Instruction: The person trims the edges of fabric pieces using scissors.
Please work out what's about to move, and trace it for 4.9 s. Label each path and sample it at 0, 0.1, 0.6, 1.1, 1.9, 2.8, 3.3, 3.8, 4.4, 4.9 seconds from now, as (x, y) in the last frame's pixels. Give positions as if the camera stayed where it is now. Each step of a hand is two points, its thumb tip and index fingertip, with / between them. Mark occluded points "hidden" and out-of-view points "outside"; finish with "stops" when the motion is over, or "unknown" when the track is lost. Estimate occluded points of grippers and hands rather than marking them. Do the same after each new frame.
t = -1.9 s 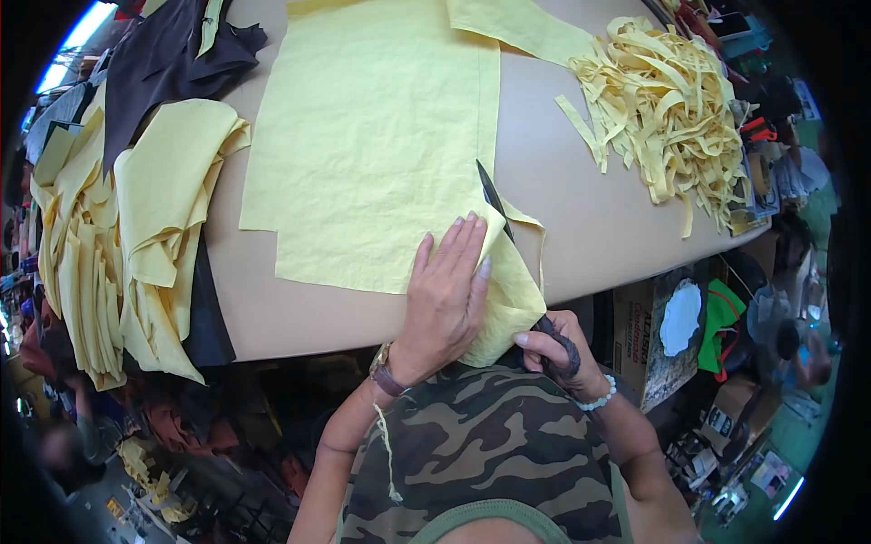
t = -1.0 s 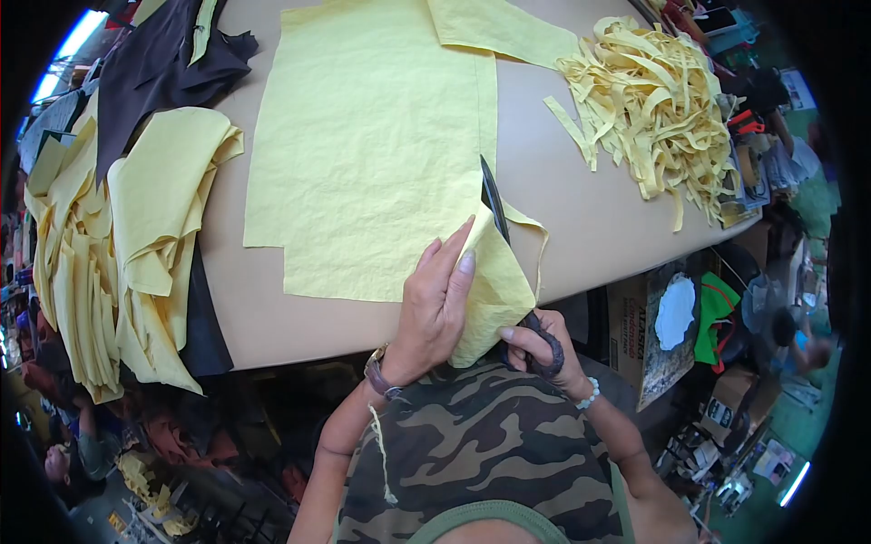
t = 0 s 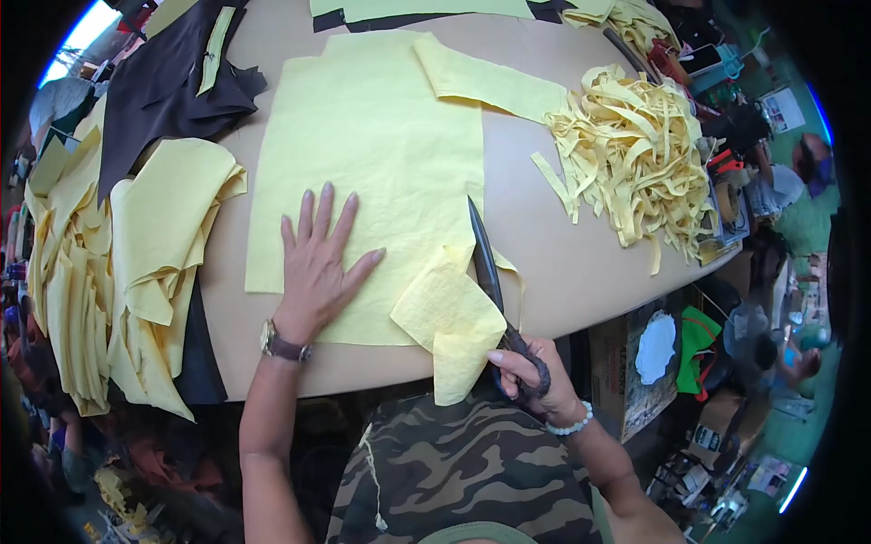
large black scissors: (501, 316) (502, 306) (491, 327) (484, 318) (476, 309) (469, 305) (460, 293) (455, 285) (439, 262) (434, 256)
yellow fabric panel: (374, 197) (367, 205) (329, 264) (330, 272) (324, 278) (324, 275) (324, 270) (321, 263) (315, 245) (310, 245)
left hand: (373, 251)/(350, 195) (376, 272)/(340, 215) (426, 336)/(378, 287) (449, 317)/(440, 317) (443, 319)/(431, 318) (432, 329)/(424, 327) (431, 332)/(424, 332) (429, 338)/(423, 340) (424, 340)/(418, 343) unknown
right hand: (490, 354)/(488, 361) (496, 345)/(496, 353) (504, 385)/(520, 391) (500, 374)/(513, 382) (486, 362)/(494, 369) (477, 356)/(487, 363) (467, 340)/(484, 351) (460, 327)/(482, 342) (444, 305)/(467, 322) (438, 296)/(454, 314)

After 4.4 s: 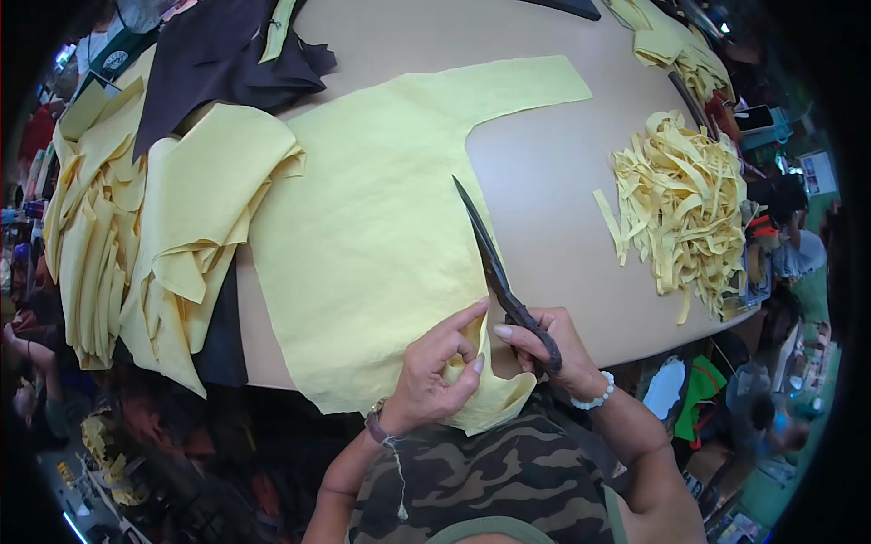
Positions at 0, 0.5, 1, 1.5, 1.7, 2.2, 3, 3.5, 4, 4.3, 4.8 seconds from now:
large black scissors: (501, 286) (496, 279) (491, 275) (497, 277) (496, 263) (487, 274) (483, 274) (477, 264) (471, 259) stops
right hand: (499, 330)/(516, 347) (495, 320)/(505, 338) (490, 314)/(496, 331) (496, 307)/(509, 333) (492, 294)/(504, 317) (478, 301)/(493, 327) (467, 297)/(482, 323) (461, 284)/(477, 313) (458, 281)/(471, 307) stops

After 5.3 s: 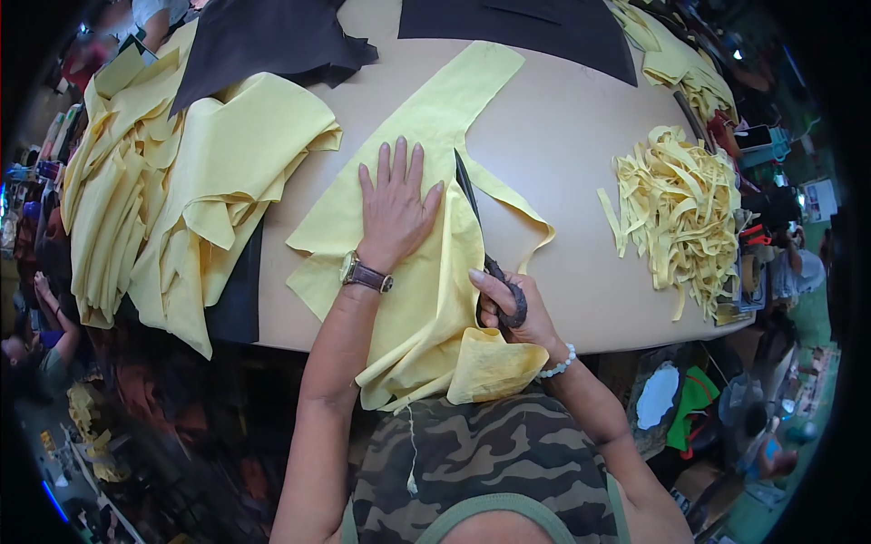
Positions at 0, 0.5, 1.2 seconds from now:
left hand: (438, 187)/(416, 145) (440, 173)/(437, 129) (444, 187)/(423, 133)
right hand: (473, 273)/(484, 296) (493, 299)/(505, 322) (497, 259)/(503, 291)

